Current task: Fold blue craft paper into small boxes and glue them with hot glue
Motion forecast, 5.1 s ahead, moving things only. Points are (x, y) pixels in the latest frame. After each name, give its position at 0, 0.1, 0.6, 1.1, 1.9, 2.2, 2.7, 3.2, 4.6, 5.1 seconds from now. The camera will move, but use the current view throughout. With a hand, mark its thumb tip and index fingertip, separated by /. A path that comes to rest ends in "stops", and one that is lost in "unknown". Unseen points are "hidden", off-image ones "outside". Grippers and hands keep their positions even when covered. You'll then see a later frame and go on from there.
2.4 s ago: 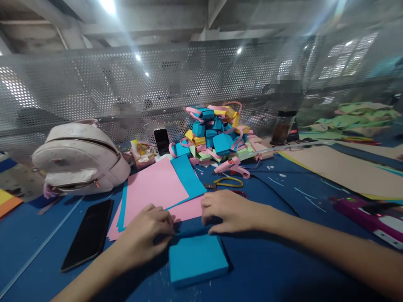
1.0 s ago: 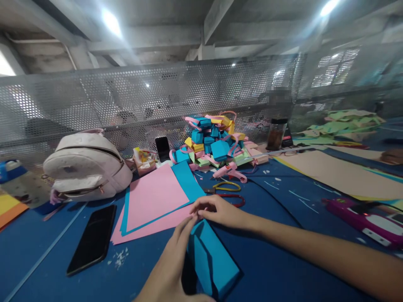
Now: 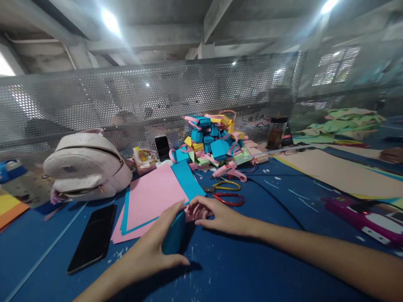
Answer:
blue paper box with flap: (174, 233) (171, 232) (164, 235) (180, 239) (188, 233) (182, 263) (194, 267) (198, 265) (197, 257) (202, 261)
left hand: (187, 260)/(183, 202) (182, 254)/(182, 203) (156, 267)/(179, 215) (184, 268)/(185, 206) (174, 223)/(182, 211) (176, 218)/(186, 218) (183, 240)/(181, 238) (183, 242)/(176, 247) (173, 244)/(171, 246) (169, 259)/(178, 249)
right hand: (194, 225)/(188, 212) (195, 225)/(187, 214) (196, 221)/(186, 217) (194, 223)/(187, 209) (194, 217)/(192, 207) (195, 226)/(194, 218) (198, 241)/(204, 233) (195, 244)/(199, 236) (214, 230)/(220, 237) (214, 240)/(204, 234)

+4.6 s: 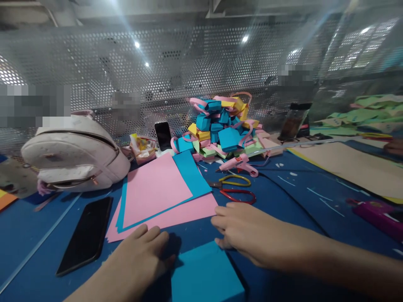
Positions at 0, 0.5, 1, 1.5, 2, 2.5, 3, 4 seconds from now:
blue paper box with flap: (205, 274) (212, 284) (198, 259) (196, 245) (195, 242) (191, 250) (189, 241) (190, 253)
left hand: (175, 255)/(172, 257) (170, 276)/(182, 265) (173, 255)/(180, 262) (163, 236)/(175, 231) (161, 234)/(174, 229) (161, 233)/(178, 233) (161, 254)/(193, 233) (182, 301)/(202, 254)
right hand: (226, 241)/(233, 251) (227, 256)/(214, 247) (215, 232)/(212, 239) (214, 220)/(198, 225) (214, 214)/(199, 220) (216, 217)/(197, 220) (213, 218)/(194, 222) (202, 223)/(196, 213)

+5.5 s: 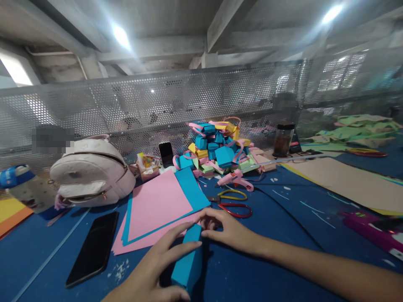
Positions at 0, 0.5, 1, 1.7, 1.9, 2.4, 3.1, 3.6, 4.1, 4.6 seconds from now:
blue paper box with flap: (188, 259) (184, 240) (181, 244) (184, 246) (187, 244) (192, 250) (193, 248) (195, 250) stops
left hand: outside/(196, 243) (172, 252)/(185, 230) (178, 258)/(186, 228) (176, 269)/(186, 234) (178, 264)/(187, 233) (183, 286)/(191, 237) (189, 290)/(200, 249) (191, 290)/(197, 241) (171, 265)/(196, 242) (175, 260)/(194, 241)
right hand: (201, 235)/(194, 223) (202, 232)/(198, 220) (203, 230)/(197, 227) (202, 241)/(195, 235) (202, 237)/(196, 233) (203, 227)/(194, 225) (200, 233)/(198, 230) (199, 232)/(195, 228) (201, 238)/(200, 234) (201, 234)/(202, 236)

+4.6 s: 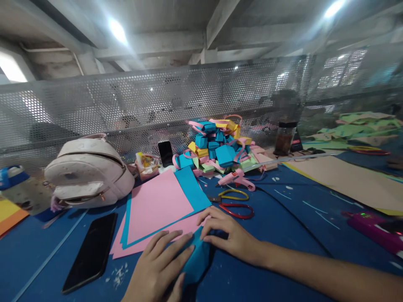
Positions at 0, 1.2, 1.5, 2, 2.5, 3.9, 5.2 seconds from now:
blue paper box with flap: (196, 258) (197, 255) (190, 247) (190, 245) (189, 247) (189, 248) (201, 238)
left hand: (175, 267)/(196, 247) (178, 267)/(198, 250) (173, 248)/(183, 248) (176, 249)/(182, 244) (179, 249)/(181, 256) (182, 249)/(184, 255) (190, 280)/(193, 234)
right hand: (203, 239)/(204, 241) (202, 244)/(205, 247) (203, 241)/(205, 242) (202, 243)/(204, 241) (202, 242)/(206, 245) (197, 247)/(201, 249) (206, 240)/(192, 214)

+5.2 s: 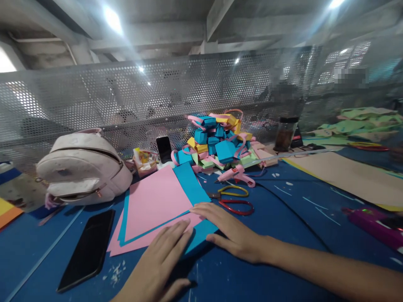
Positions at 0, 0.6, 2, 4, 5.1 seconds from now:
blue paper box with flap: (200, 237) (202, 242) (199, 264) (173, 184) (178, 184)
pink paper sheet: (156, 200) (156, 200) (156, 200) outside outside
left hand: (188, 279)/(192, 233) (196, 265)/(199, 231) outside/(208, 258) (180, 225)/(172, 223) (157, 225)/(150, 237)
right hand: (206, 239)/(191, 212) (214, 238)/(195, 198) (206, 242)/(191, 222) (185, 190)/(176, 195) (226, 249)/(214, 245)

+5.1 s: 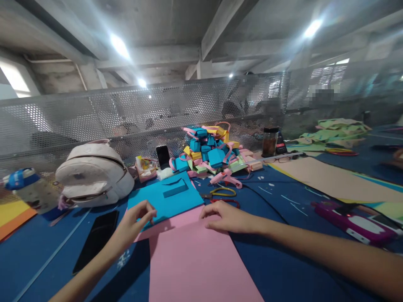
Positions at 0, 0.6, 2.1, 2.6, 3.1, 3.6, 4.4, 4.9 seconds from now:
pink paper sheet: (196, 264) (195, 272) (192, 232) (188, 238) (191, 251) (190, 268) (195, 260) (185, 221)
left hand: (158, 209)/(153, 219) (154, 227)/(160, 210) (185, 251)/(192, 234) unknown
right hand: (209, 227)/(200, 226) (203, 228)/(197, 230) (201, 241)/(194, 227) (205, 249)/(194, 230) (208, 243)/(193, 231) (202, 224)/(204, 228) (217, 236)/(207, 245) (207, 182)/(208, 183)

